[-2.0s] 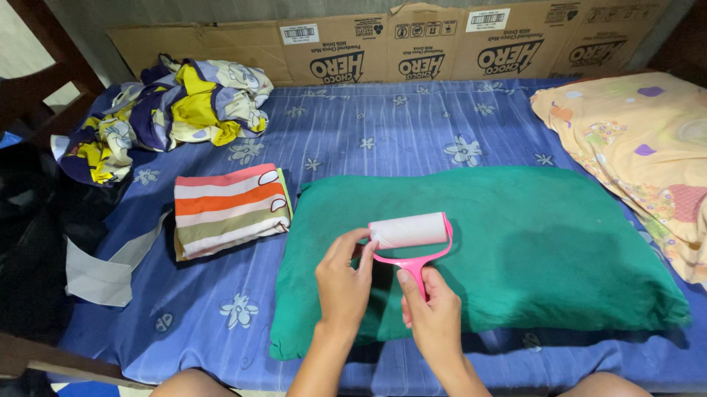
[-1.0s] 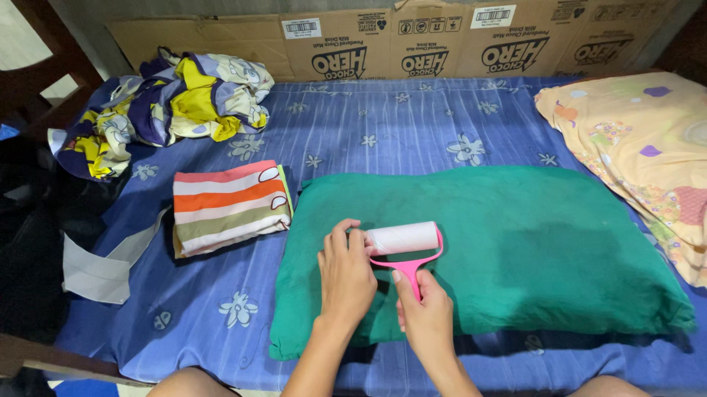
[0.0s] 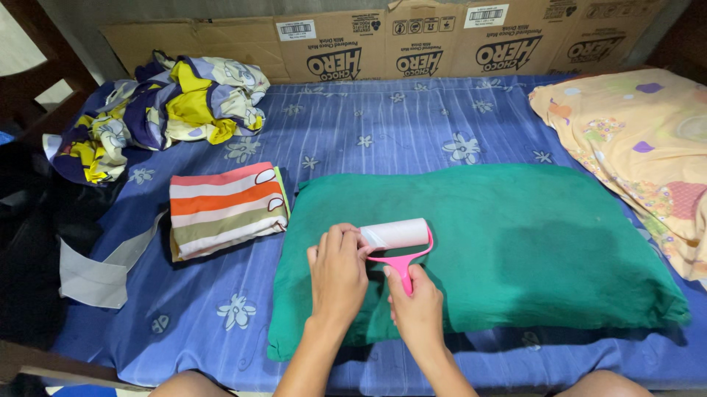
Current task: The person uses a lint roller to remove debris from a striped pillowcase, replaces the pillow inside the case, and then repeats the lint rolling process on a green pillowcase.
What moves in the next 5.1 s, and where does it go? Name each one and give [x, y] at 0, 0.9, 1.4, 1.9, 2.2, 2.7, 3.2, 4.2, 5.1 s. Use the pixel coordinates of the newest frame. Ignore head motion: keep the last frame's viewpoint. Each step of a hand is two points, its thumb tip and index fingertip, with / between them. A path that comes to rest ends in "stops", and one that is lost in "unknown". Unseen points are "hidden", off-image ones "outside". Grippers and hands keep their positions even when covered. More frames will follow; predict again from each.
pink lint roller: [397, 248] [390, 211] [395, 198] [396, 198] [396, 200] [389, 204] [417, 202] [423, 208] [543, 214]
white adhesive lint sheet: [384, 235] [379, 206] [379, 207] [327, 189] [167, 207] [83, 326] stops
green pillow: [477, 251] [477, 251] [477, 251] [477, 251] [477, 251] [477, 251] [477, 251] [477, 251] [494, 238]
left hand: [368, 247]/[361, 242] [350, 229]/[344, 227] [335, 230]/[332, 228] [228, 210]/[230, 215] [75, 241]/[84, 238] [141, 270]/[124, 268] [172, 258]/[165, 247] [407, 219]/[399, 170] [345, 249]/[312, 240]
right hand: [387, 270]/[396, 288] [381, 229]/[388, 241] [384, 213]/[391, 223] [388, 211]/[391, 225] [392, 213]/[397, 233] [400, 221]/[398, 235] [440, 216]/[425, 238] [444, 229]/[424, 255] [530, 230]/[532, 236]

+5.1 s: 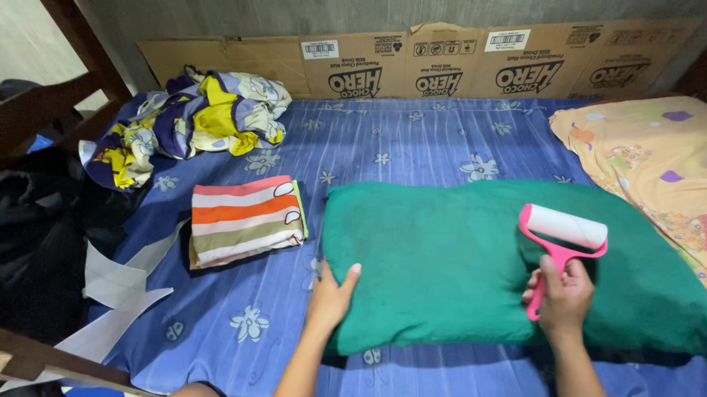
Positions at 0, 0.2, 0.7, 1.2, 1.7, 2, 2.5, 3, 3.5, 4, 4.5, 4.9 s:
pink lint roller: [561, 243] [571, 232] [406, 276] [407, 292] [362, 297] [400, 302] [420, 302] [423, 290] [409, 283] [378, 279] [362, 262] [370, 255]
green pillow: [510, 265] [525, 258] [523, 254] [513, 256] stops
left hand: [359, 268]/[325, 256] [371, 268]/[347, 254] [348, 297]/[355, 303] [336, 299]/[345, 307] [334, 302]/[342, 308] [342, 296]/[339, 310] [336, 301]/[336, 313] [335, 297]/[343, 305] [341, 265]/[340, 278] [336, 275]/[339, 285] [334, 274]/[339, 287] [337, 275]/[345, 283]
right hand: [548, 259]/[550, 265] [560, 246]/[558, 255] [413, 282]/[431, 269] [414, 293]/[434, 294] [373, 302]/[391, 298] [405, 307]/[428, 305] [421, 307]/[434, 293] [422, 279]/[442, 287] [411, 266]/[432, 279] [384, 259]/[400, 265] [369, 247]/[388, 254] [375, 243]/[391, 249]

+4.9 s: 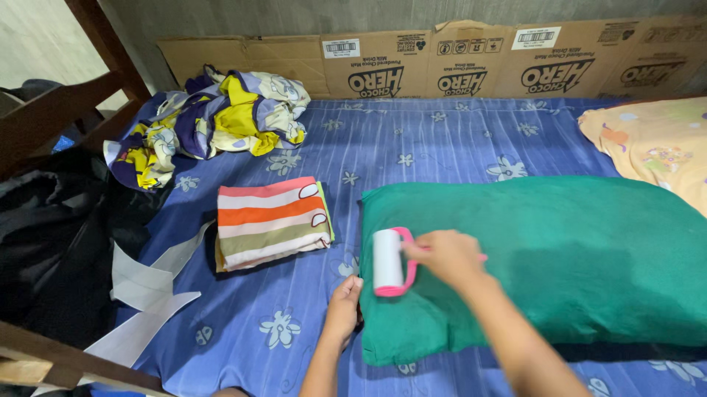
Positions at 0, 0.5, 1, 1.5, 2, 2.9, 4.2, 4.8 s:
pink lint roller: [398, 260] [450, 250] [456, 245] [430, 243] [423, 236] [383, 240] [431, 206] [411, 201]
left hand: [361, 280]/[369, 288] [358, 278]/[365, 292] [360, 267]/[363, 276] [365, 264]/[364, 273] [364, 266]/[368, 267] stops
right hand: [405, 248]/[420, 255] [449, 235]/[464, 244] [458, 231]/[473, 246] [433, 226]/[446, 237] [428, 221]/[442, 233] [390, 225]/[410, 236] [433, 192]/[446, 206] [415, 187]/[427, 191]

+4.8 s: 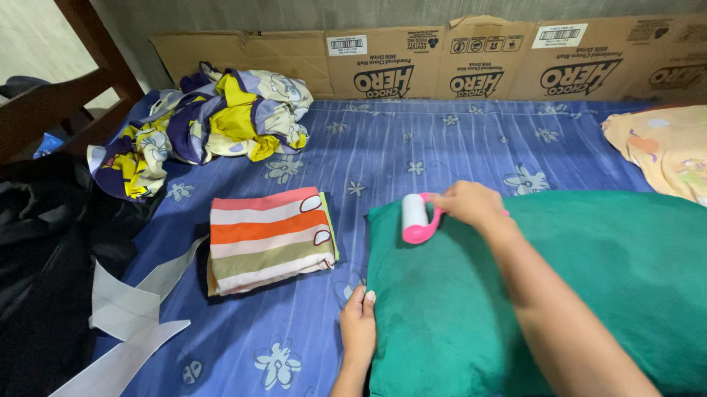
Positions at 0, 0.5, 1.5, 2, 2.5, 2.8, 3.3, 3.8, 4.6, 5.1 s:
pink lint roller: [423, 216] [423, 202] [451, 209] [422, 219] [386, 222] [455, 211] [468, 224] [477, 234] [408, 266] [427, 265]
left hand: [371, 292]/[372, 292] [369, 293]/[373, 291] [368, 292]/[376, 290] [368, 293]/[377, 289] [368, 293]/[376, 285] [368, 292]/[378, 286] [367, 291]/[377, 286] [367, 290]/[377, 286] [379, 249]/[367, 257] [363, 249]/[368, 262]
right hand: [428, 202]/[440, 206] [422, 190]/[440, 204] [460, 197]/[479, 213] [434, 205]/[449, 219] [399, 205]/[414, 215] [460, 200]/[472, 211] [470, 209]/[495, 227] [479, 219]/[504, 237] [421, 251]/[437, 259] [437, 252]/[456, 265]

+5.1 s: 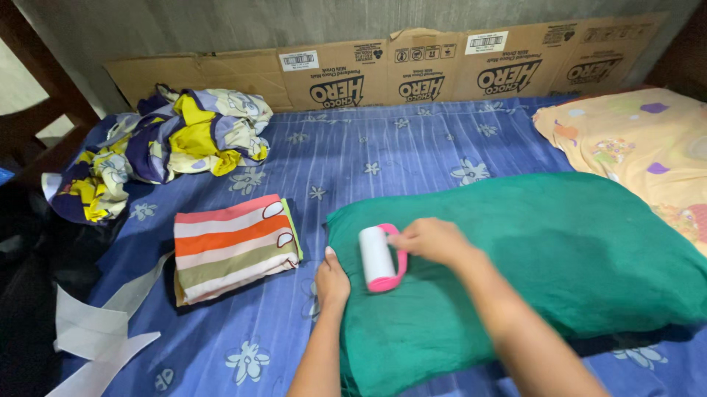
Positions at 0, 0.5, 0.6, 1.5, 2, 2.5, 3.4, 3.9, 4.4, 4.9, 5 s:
pink lint roller: [386, 256] [412, 263] [381, 277] [445, 280] [432, 293] [455, 306] [388, 354] [427, 329] [412, 321] [398, 291] [386, 291]
green pillow: [513, 270] [513, 270] [513, 270] [513, 270] [513, 270] [513, 270] [504, 267] [479, 282] stops
left hand: [329, 249]/[336, 261] [325, 251]/[334, 267] [326, 251]/[333, 267] [324, 251]/[331, 266] [323, 252]/[330, 267] [326, 255]/[332, 267] [358, 303]/[323, 302] [304, 311]/[291, 310] [329, 285]/[306, 259] [347, 273]/[342, 247] [346, 273]/[342, 247]
right hand: [393, 243]/[413, 253] [416, 248]/[446, 261] [394, 257]/[422, 269] [443, 266]/[467, 279] [429, 278]/[456, 290] [456, 297]/[469, 304] [408, 347]/[432, 348] [444, 323]/[460, 329] [424, 309]/[443, 315] [413, 277]/[431, 292] [403, 277]/[422, 290]

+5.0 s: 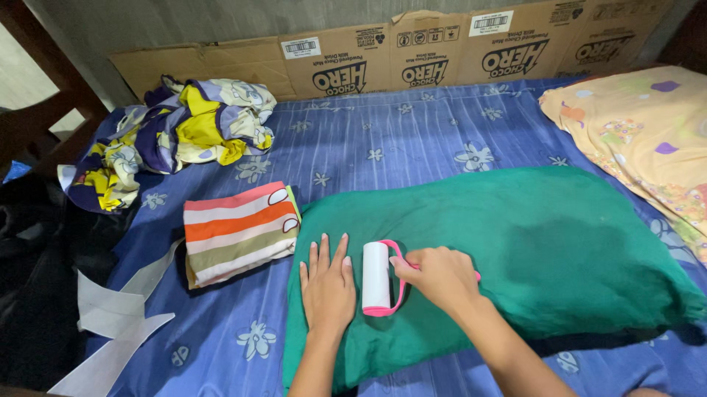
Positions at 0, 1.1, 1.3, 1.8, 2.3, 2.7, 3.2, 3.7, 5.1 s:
pink lint roller: [387, 277] [379, 245] [447, 229] [418, 228] [403, 226] [380, 224] [379, 217] [374, 212] [458, 199]
left hand: [347, 261]/[342, 235] [346, 266]/[337, 240] [346, 266]/[337, 239] [347, 243]/[337, 249] [349, 238]/[341, 216] [351, 241]/[342, 217] [348, 239]/[344, 223] [345, 237]/[343, 236] [362, 225]/[356, 206]
right hand: [403, 263]/[422, 276] [391, 232]/[406, 241] [449, 215]/[464, 224] [422, 215]/[433, 217] [409, 211]/[419, 215] [390, 209]/[401, 213] [390, 202]/[402, 208] [375, 195]/[387, 199] [453, 189]/[464, 194]

